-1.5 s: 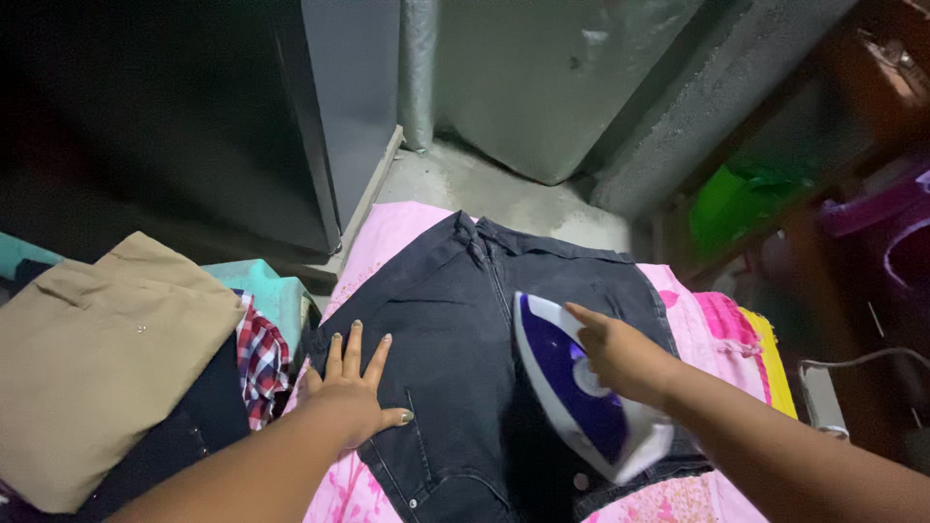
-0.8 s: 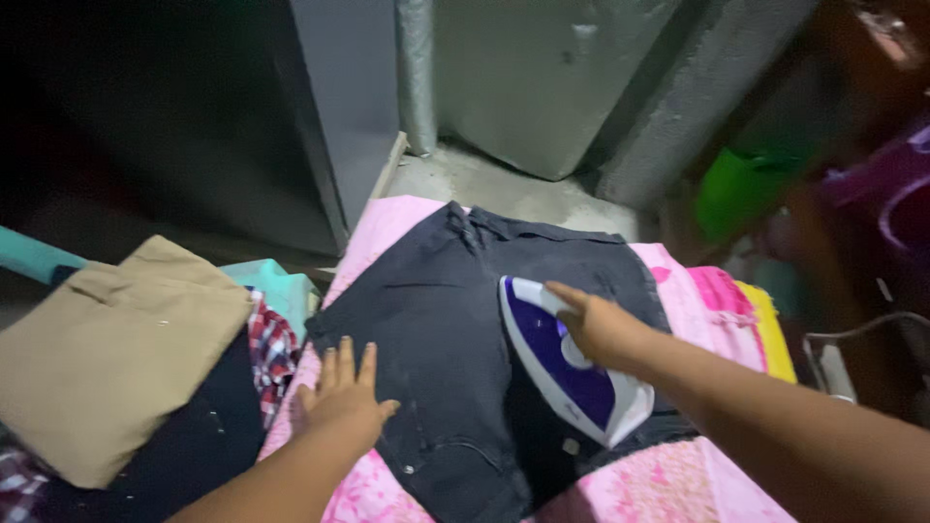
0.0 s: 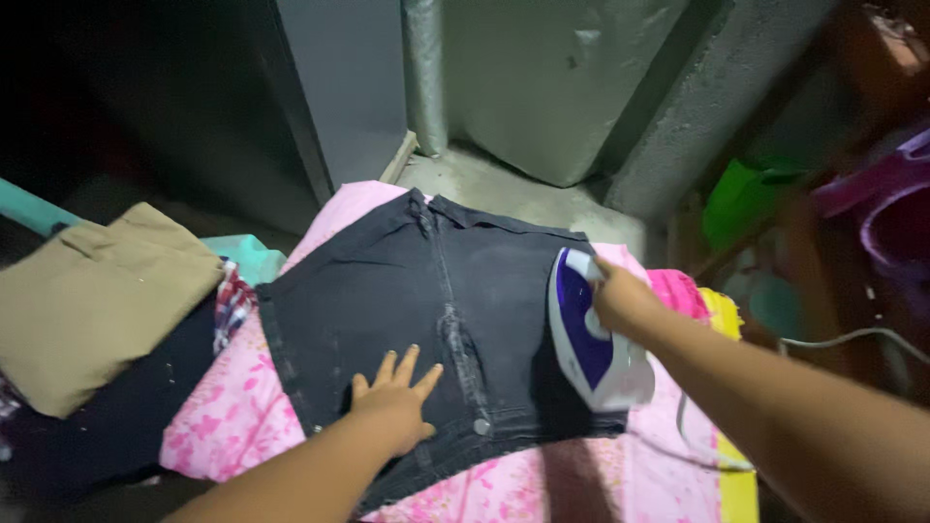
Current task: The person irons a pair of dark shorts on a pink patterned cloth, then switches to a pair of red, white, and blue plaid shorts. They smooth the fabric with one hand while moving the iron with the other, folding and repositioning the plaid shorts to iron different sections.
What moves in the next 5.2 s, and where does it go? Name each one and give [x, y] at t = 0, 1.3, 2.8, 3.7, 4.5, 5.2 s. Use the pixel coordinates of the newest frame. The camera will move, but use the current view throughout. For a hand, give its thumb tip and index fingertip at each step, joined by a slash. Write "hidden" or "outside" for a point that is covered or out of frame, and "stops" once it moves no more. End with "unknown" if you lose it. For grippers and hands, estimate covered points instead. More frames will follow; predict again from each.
purple and white clothes iron: [596, 334] [465, 401] [410, 373] [410, 318] [427, 349] [389, 357]
dark denim shorts: [443, 327] [423, 289] stops
left hand: [430, 436]/[437, 367] [343, 441]/[312, 364] [302, 428]/[313, 361] [429, 375]/[428, 363] [356, 359]/[360, 339] [312, 431]/[315, 367]
right hand: [589, 286]/[591, 260] [451, 349]/[447, 313] [411, 333]/[424, 356] [425, 298]/[445, 324] [432, 322]/[447, 340] [385, 332]/[397, 332]

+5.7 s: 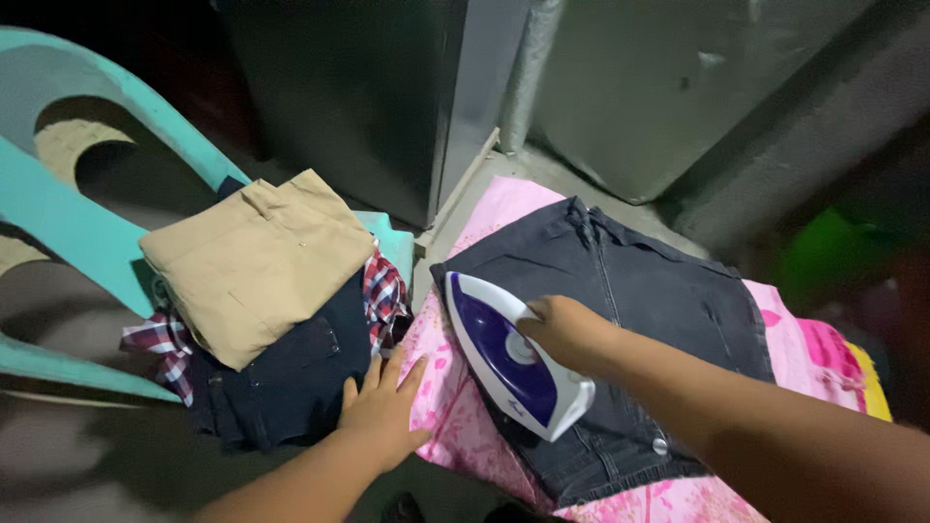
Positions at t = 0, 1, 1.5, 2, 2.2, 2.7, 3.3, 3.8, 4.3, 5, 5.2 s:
purple and white clothes iron: [516, 353] [505, 367] [523, 394] [535, 396] [572, 390] [535, 326] [562, 355] [675, 412] [663, 419] [670, 395] [734, 460]
left hand: [428, 438]/[422, 357] [411, 429]/[405, 344] [413, 423]/[404, 344] [417, 420]/[404, 345] [445, 423]/[444, 349] [453, 434]/[461, 372] [461, 409]/[464, 362] [480, 408]/[467, 357] [546, 487]/[508, 374] [538, 505]/[499, 381] [534, 506]/[495, 381]
right hand: [521, 326]/[522, 331] [504, 338]/[508, 346] [522, 362]/[533, 374] [542, 368]/[539, 376] [581, 359]/[581, 375] [535, 293]/[538, 309] [567, 326]/[567, 295] [680, 377]/[690, 341] [671, 401]/[681, 350] [669, 369]/[669, 321] [732, 436]/[727, 377]

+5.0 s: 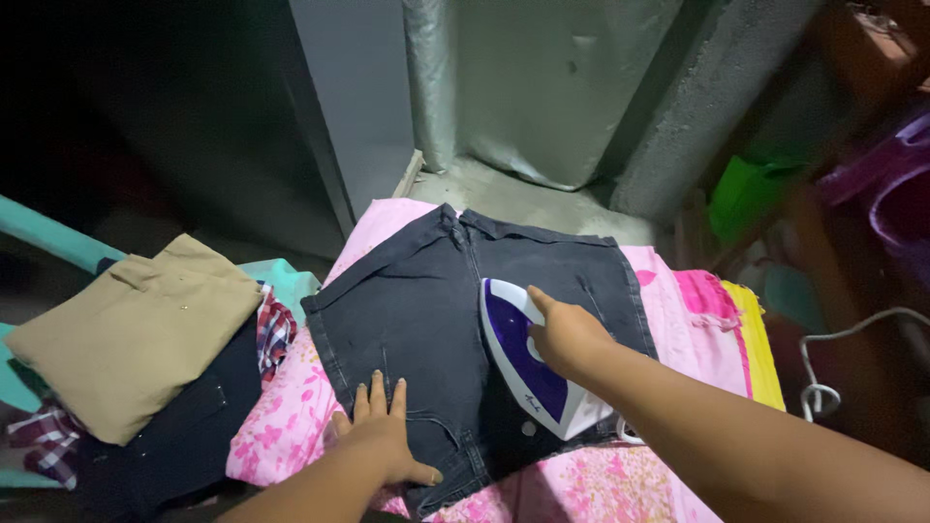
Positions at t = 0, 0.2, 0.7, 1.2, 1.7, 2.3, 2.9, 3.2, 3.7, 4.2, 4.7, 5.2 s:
purple and white clothes iron: [541, 356] [607, 404] [684, 408] [852, 436] [840, 347] outside [812, 336] [778, 339] [779, 382] [747, 387] stops
dark denim shorts: [472, 334] [472, 334] [472, 334] [472, 334] [472, 334] [472, 334] [472, 334] [472, 334] [472, 334] [472, 334] [477, 350] [490, 258]
left hand: [434, 486]/[394, 378] [432, 489]/[391, 378] [435, 496]/[391, 383] [500, 422]/[482, 388] [704, 458]/[695, 395] outside [647, 412]/[635, 373] [681, 443]/[668, 381] [735, 484]/[710, 406] [562, 447]/[553, 374] [433, 478]/[443, 428] [369, 238]/[366, 266]
right hand: [533, 331]/[532, 287] [598, 381]/[592, 327] [663, 385]/[665, 336] [835, 439]/[824, 428] [796, 391]/[781, 349] outside [750, 386]/[760, 357] [716, 398]/[730, 368] [721, 433]/[724, 411] [645, 440]/[652, 439] [652, 401]/[654, 382] [698, 171]/[687, 165]

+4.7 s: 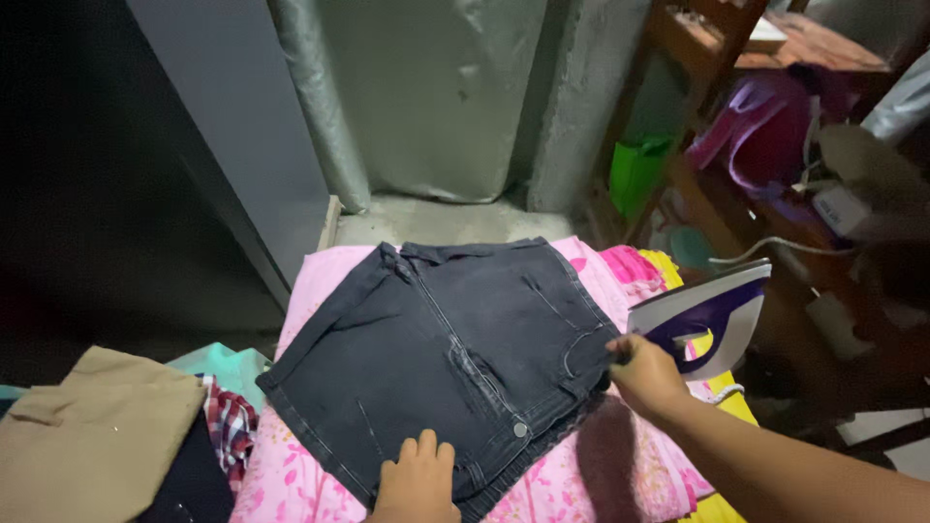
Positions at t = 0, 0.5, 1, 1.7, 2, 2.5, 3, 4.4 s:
dark denim shorts: [450, 370] [438, 281] [391, 220] [453, 227] [491, 211] [472, 232] [436, 368] [444, 347]
left hand: [443, 509]/[439, 456] [318, 292]/[322, 321] [141, 56]/[177, 108] outside [401, 146]/[388, 121] [369, 294]/[377, 248] [409, 407]/[409, 391] [399, 364]/[368, 382]
right hand: [615, 366]/[613, 349] [593, 160]/[583, 157] [609, 43]/[595, 55] outside outside [563, 245]/[541, 197] [547, 409]/[527, 382] [493, 344]/[499, 293]

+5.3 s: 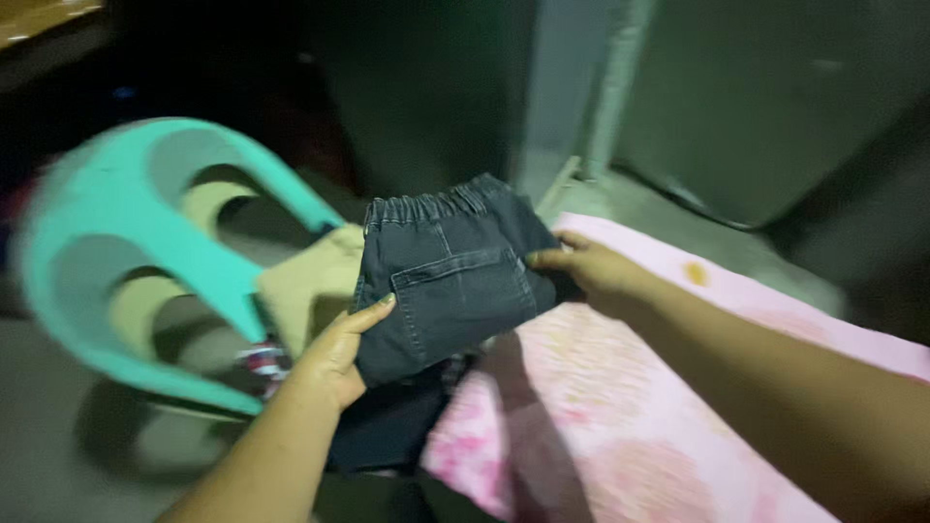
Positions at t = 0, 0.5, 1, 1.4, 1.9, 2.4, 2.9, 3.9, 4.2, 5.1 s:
dark denim shorts: [453, 279] [352, 275] stops
red, white and blue plaid pleated garment: [458, 370] [458, 370] [440, 352] [383, 335] [462, 215] [905, 236] outside outside outside outside
left hand: [392, 298]/[402, 298] [304, 333]/[295, 354] [299, 339]/[262, 346] [389, 366]/[385, 326] [487, 305]/[477, 240] [820, 346]/[779, 164] outside outside outside [765, 368]/[797, 374]
right hand: [533, 257]/[528, 245] [421, 291]/[449, 313] [455, 348]/[463, 355] [436, 307]/[432, 318] [604, 98]/[587, 109] outside outside outside outside outside

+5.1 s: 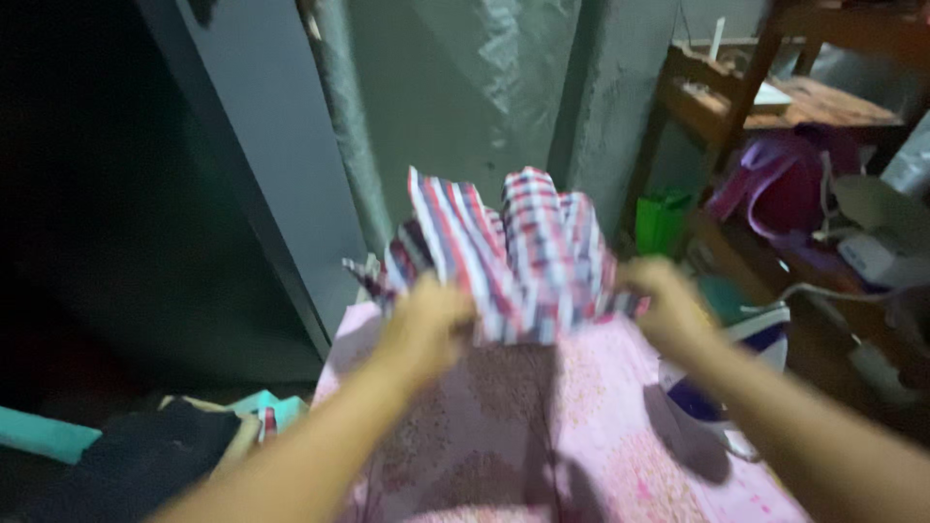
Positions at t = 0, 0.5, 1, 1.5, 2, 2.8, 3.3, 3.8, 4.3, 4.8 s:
purple and white clothes iron: [727, 370] [727, 370] [727, 370] [727, 370] [727, 370] [727, 370] [771, 344] [784, 338] [778, 351] [779, 351]
red, white and blue plaid pleated garment: [501, 261] [491, 408] [519, 333] [509, 398] [509, 419] [498, 417] [593, 392] stops
left hand: [455, 335]/[467, 328] outside [464, 306]/[469, 297] [428, 253]/[423, 238] [391, 462]/[344, 480] [367, 494]/[345, 497] [444, 424]/[417, 400] [718, 380]/[695, 339] [723, 385]/[701, 368] [722, 389]/[709, 364]
right hand: [640, 311]/[614, 285] outside/[597, 505] [644, 296]/[637, 285] [577, 260]/[578, 246] [648, 478]/[672, 428] [739, 426]/[765, 445] [756, 363]/[767, 363] [736, 313]/[716, 335] [714, 322]/[706, 349] [717, 325]/[714, 356]

